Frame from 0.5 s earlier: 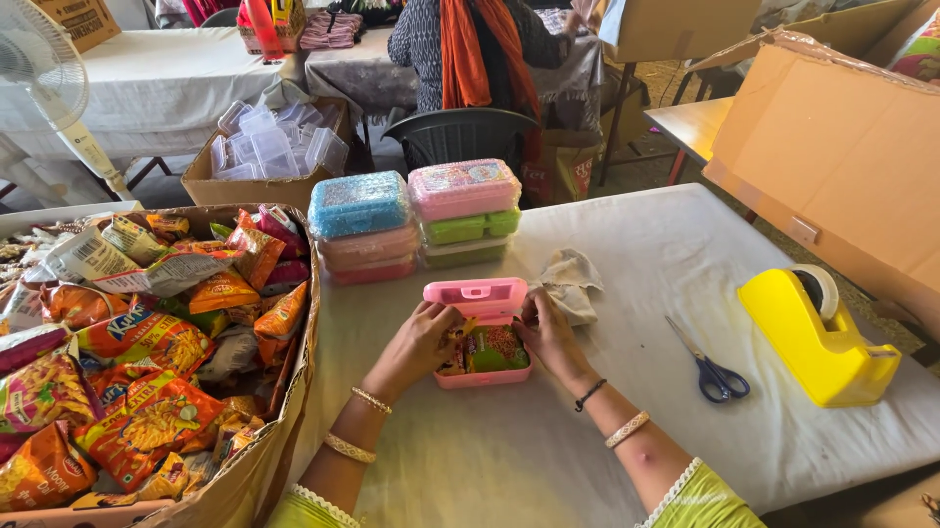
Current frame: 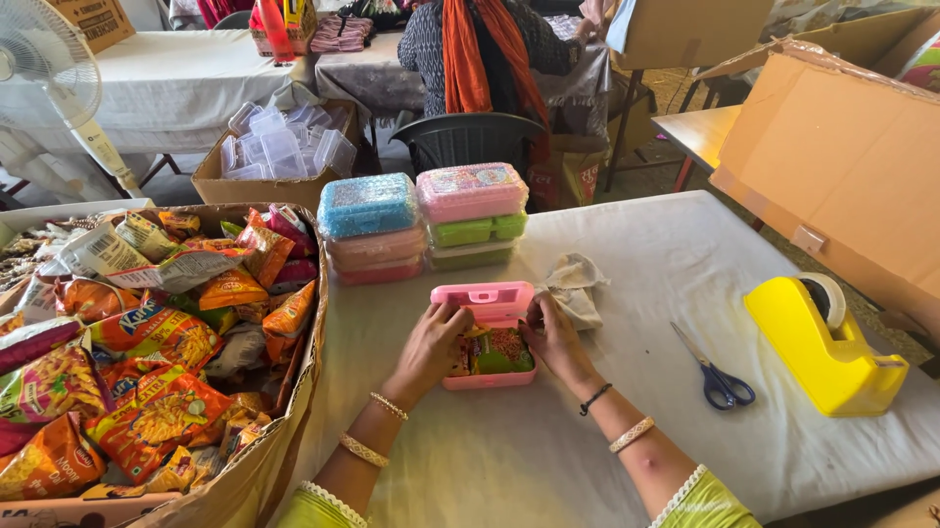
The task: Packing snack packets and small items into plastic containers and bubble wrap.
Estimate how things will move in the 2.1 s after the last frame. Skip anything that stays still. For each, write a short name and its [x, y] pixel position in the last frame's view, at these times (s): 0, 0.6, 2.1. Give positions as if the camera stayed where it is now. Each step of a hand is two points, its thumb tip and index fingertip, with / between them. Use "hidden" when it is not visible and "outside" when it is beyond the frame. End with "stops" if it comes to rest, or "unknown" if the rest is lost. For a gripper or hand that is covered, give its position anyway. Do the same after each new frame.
left hand: [453, 342]/[468, 322] [450, 347]/[465, 323] [478, 361]/[476, 344]
right hand: [521, 325]/[533, 312] [522, 322]/[536, 322] [481, 361]/[478, 345]

